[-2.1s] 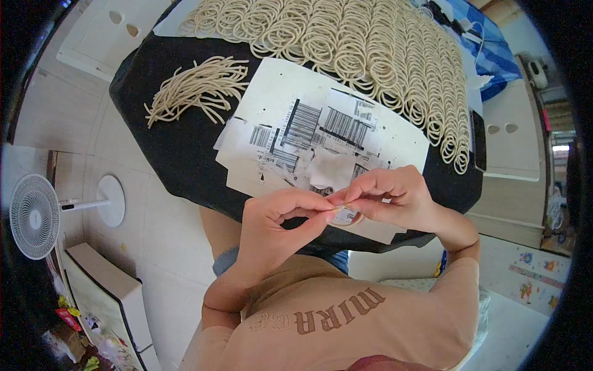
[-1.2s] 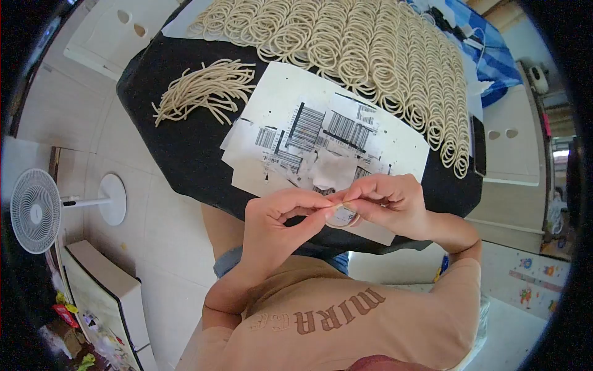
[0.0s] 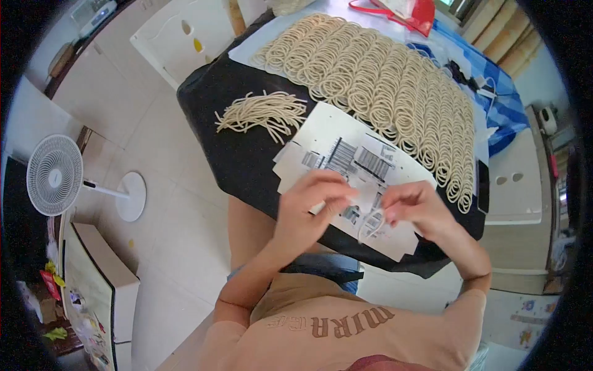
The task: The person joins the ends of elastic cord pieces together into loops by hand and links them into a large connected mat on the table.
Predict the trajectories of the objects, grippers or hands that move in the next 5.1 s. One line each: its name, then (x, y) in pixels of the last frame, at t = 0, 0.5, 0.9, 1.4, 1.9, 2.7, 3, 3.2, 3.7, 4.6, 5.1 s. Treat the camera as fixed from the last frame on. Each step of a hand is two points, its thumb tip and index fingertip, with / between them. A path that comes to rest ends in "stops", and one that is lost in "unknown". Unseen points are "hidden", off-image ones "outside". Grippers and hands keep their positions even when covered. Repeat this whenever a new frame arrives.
beige elastic cord loop: (372, 225) (425, 106) (435, 66) (429, 66) hidden hidden hidden hidden hidden hidden hidden
beige elastic cord piece: hidden hidden hidden hidden (277, 143) (374, 238) (393, 231) (400, 234) (396, 203) (369, 202) (370, 203)
left hand: (344, 200)/(350, 190) (259, 127)/(253, 125) (256, 128)/(252, 125) (257, 127)/(254, 125) (258, 142)/(248, 141) (354, 228)/(359, 217) (372, 224)/(371, 218) (379, 221)/(368, 217) (368, 205)/(372, 200) (350, 209)/(355, 195) (353, 209)/(355, 200)
right hand: (387, 215)/(385, 212) (460, 88)/(457, 90) (442, 66)/(441, 69) (436, 68)/(439, 70) (395, 108)/(390, 101) (380, 232)/(366, 210) (398, 222)/(386, 206) (402, 221)/(398, 212) (416, 190)/(410, 181) (378, 200)/(377, 191) (377, 199)/(376, 191)

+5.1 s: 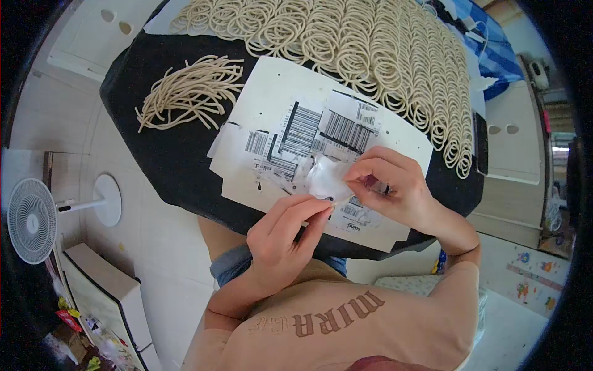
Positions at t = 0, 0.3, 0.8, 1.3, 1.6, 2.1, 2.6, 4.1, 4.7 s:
beige elastic cord piece: (347, 198) (347, 198) (346, 200) (353, 209) (347, 216) (342, 221) (343, 223) (358, 237) (364, 246)
left hand: (325, 210)/(325, 201) (324, 212)/(325, 201) (327, 214)/(327, 202) (324, 218)/(325, 207) (324, 218)/(325, 206) (323, 221)/(326, 208) (323, 223)/(326, 211) (333, 234)/(338, 225) (364, 227)/(369, 217)
right hand: (357, 185)/(355, 177) (356, 187)/(355, 175) (351, 187)/(349, 176) (357, 195)/(352, 187) (359, 203)/(347, 194) (354, 210)/(344, 201) (354, 211)/(345, 205) (371, 212)/(362, 201) (374, 225)/(368, 216)

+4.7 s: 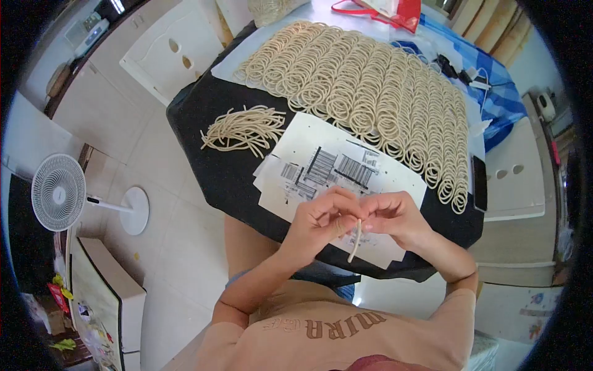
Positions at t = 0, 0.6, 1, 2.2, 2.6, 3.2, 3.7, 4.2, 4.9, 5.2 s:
beige elastic cord piece: (356, 240) (414, 101) (423, 64) (419, 61) (413, 66) (419, 66) (417, 65) hidden hidden hidden
left hand: (355, 224)/(359, 216) (239, 144)/(237, 138) (247, 151)/(242, 143) (243, 149)/(239, 146) (243, 148)/(240, 145) (244, 148)/(241, 144) (243, 148)/(240, 144) (243, 148)/(239, 145) (230, 144)/(227, 142) (228, 145)/(226, 139)
right hand: (364, 226)/(360, 220) (434, 124)/(432, 125) (429, 66)/(429, 70) (424, 65)/(426, 66) (411, 70)/(413, 68) (425, 68)/(429, 71) (424, 67)/(427, 69) (428, 67)/(430, 69) (462, 161)/(459, 169) (479, 149)/(473, 160)

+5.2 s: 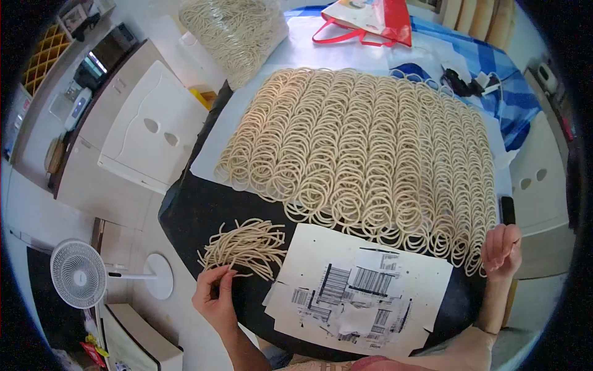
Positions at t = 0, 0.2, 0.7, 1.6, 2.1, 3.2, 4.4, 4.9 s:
beige elastic cord piece: hidden hidden hidden (237, 303) outside (359, 337) (358, 336) (359, 352)
left hand: (228, 274)/(224, 269) (220, 272)/(214, 264) (214, 271)/(208, 260) (209, 313)/(215, 304) outside (343, 342)/(343, 338) (346, 342)/(343, 339) (344, 351)/(345, 347)
right hand: (514, 246)/(505, 254) (515, 242)/(505, 250) (512, 237)/(501, 248) (455, 305)/(454, 300) outside/(366, 368) (373, 330)/(371, 327) (370, 323)/(365, 321) (369, 344)/(362, 341)

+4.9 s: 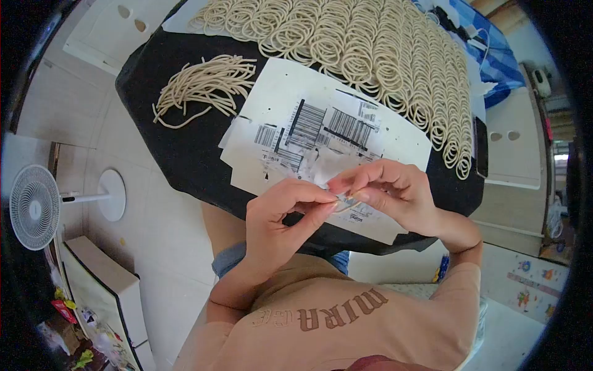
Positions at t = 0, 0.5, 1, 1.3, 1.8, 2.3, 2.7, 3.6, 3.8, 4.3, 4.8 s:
beige elastic cord piece: (348, 205) (348, 214) (347, 215) (347, 215) (346, 212) (344, 210) (345, 212) (377, 185) (404, 147) (428, 11) (414, 12)
left hand: (328, 206)/(330, 194) (328, 211)/(331, 199) (327, 212)/(331, 201) (328, 212)/(332, 200) (327, 211)/(329, 201) (326, 209)/(328, 199) (328, 208)/(329, 196) (306, 201)/(317, 185) (221, 136)/(215, 119) (201, 119)/(195, 109) (200, 114)/(196, 108)
right hand: (360, 194)/(352, 186) (359, 204)/(351, 193) (358, 206)/(351, 197) (357, 205)/(349, 197) (357, 202)/(345, 191) (355, 202)/(344, 192) (354, 195)/(344, 190) (388, 158)/(377, 158) (412, 123)/(401, 125) (437, 11)/(434, 14) (416, 11)/(417, 13)

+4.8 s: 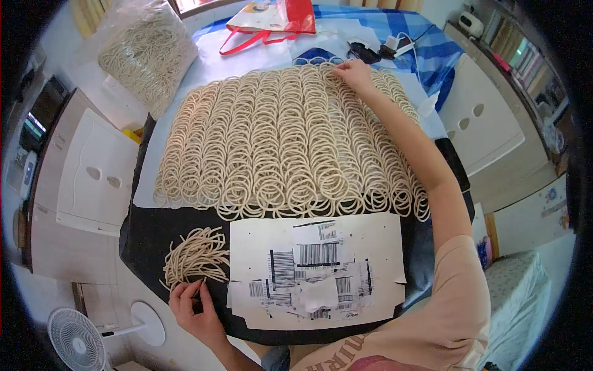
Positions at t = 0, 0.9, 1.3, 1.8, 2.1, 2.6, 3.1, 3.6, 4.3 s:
right hand: (334, 71)/(336, 70) (334, 69)/(336, 66) (337, 76)/(339, 74) (337, 72)/(340, 70) (340, 71)/(342, 68) (362, 149)/(358, 152) (355, 112)/(349, 114) (341, 64)/(339, 68) (340, 65)/(338, 71)

